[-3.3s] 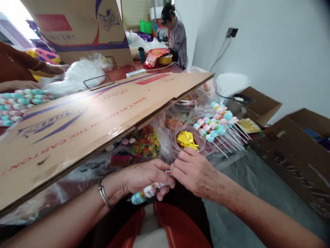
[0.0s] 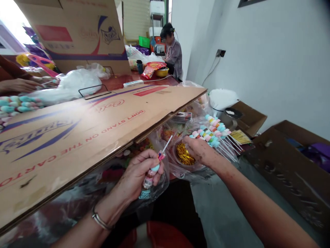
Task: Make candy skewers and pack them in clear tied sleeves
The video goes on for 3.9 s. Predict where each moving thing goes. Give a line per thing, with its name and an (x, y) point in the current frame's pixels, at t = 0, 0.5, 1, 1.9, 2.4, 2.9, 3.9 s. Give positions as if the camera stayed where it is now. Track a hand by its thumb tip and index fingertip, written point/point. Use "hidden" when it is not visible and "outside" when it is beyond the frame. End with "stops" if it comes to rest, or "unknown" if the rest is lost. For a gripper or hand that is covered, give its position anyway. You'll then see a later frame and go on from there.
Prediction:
wrapped candy skewer: (151, 176) (166, 174) (165, 174) (163, 160) (162, 151) (166, 186) (124, 171)
left hand: (160, 159)/(156, 165) (175, 158)/(172, 159) (175, 157)/(172, 159) (171, 181)/(174, 183) (156, 155)/(166, 174) (155, 171)/(165, 209) (124, 198)/(124, 176)
right hand: (189, 146)/(184, 144) (178, 157)/(178, 150) (178, 158)/(176, 165) (171, 177)/(171, 177) (170, 153)/(164, 159) (172, 175)/(171, 183) (146, 200)/(139, 184)

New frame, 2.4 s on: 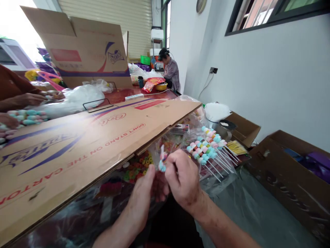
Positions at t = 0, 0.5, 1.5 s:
wrapped candy skewer: (162, 162) (166, 197) (127, 183)
left hand: (157, 166)/(166, 185) (156, 181)/(165, 220) (128, 207)/(128, 185)
right hand: (169, 164)/(164, 170) (172, 186)/(170, 194) (146, 213)/(139, 196)

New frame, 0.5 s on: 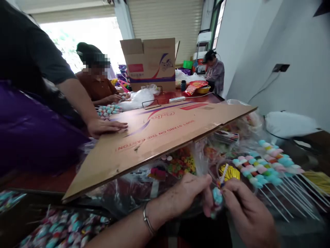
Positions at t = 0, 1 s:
wrapped candy skewer: (218, 196) (182, 168)
left hand: (210, 177)/(219, 217) (191, 188)/(189, 171)
right hand: (222, 189)/(220, 196) (193, 202)/(188, 184)

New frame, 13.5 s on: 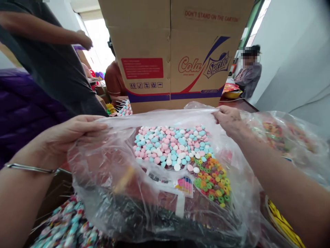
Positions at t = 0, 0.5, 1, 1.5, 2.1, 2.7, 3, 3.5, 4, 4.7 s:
large clear plastic bag of pastel candies: (168, 165) (170, 162) (171, 161) (169, 159) (170, 159) (170, 160) stops
clear printed sleeve: (173, 182) (173, 182) (173, 182) (173, 182) (173, 182) (173, 182) (173, 182) (173, 182) (181, 182) (193, 182)
left hand: (112, 129)/(108, 128) (113, 139)/(113, 132) (159, 178)/(161, 179) (156, 183)/(156, 190) (159, 182)/(161, 184) (159, 140)/(159, 140) (180, 188)/(182, 191) (178, 182)/(177, 185) (178, 178)/(178, 184) (199, 185)/(199, 168)
right hand: (214, 113)/(214, 117) (195, 124)/(190, 118) (205, 143)/(199, 141) (192, 197)/(190, 200) (195, 194)/(189, 195) (229, 185)/(221, 180) (220, 190)/(212, 186) (217, 195)/(210, 190) (217, 194)/(209, 190) (209, 187)/(208, 193)

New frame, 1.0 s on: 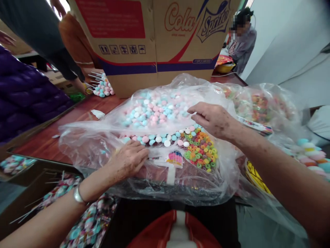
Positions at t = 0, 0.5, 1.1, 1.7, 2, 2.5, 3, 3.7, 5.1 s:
large clear plastic bag of pastel candies: (157, 138) (157, 135) (157, 135) (159, 136) (164, 136) (170, 135) stops
clear printed sleeve: (166, 158) (166, 158) (166, 158) (166, 158) (166, 158) (166, 158) (170, 157) (181, 155) (193, 156)
left hand: (147, 155)/(149, 156) (144, 160)/(145, 167) (147, 159)/(149, 160) (143, 117)/(144, 117) (168, 162)/(170, 164) (167, 157)/(166, 160) (167, 153)/(167, 158) (187, 157)/(186, 141) unknown
right hand: (193, 116)/(187, 115) (180, 168)/(178, 170) (182, 165)/(177, 167) (214, 153)/(207, 151) (206, 159)/(198, 156) (203, 163)/(196, 160) (203, 163)/(196, 161) (196, 157)/(194, 162) (207, 153)/(208, 164)

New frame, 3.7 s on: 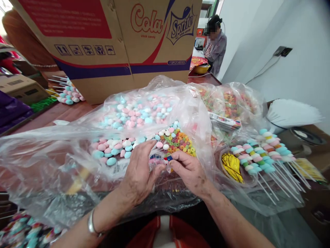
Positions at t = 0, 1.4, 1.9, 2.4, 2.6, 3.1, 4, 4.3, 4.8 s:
clear printed sleeve: (159, 161) (179, 158) (176, 156) (174, 154) (163, 158) (154, 162) (156, 174) (155, 175) (152, 176)
pastel candy skewer: hidden hidden (287, 132) (282, 149) (233, 143) (189, 155) (184, 170) (182, 169) (178, 173)
right hand: (171, 162)/(170, 167) (180, 157)/(183, 167) (291, 144)/(281, 139) (306, 154)/(295, 153) (263, 157)/(256, 150) (220, 159)/(211, 154) (214, 165)/(204, 166) (210, 166)/(203, 168) (205, 170)/(199, 171)

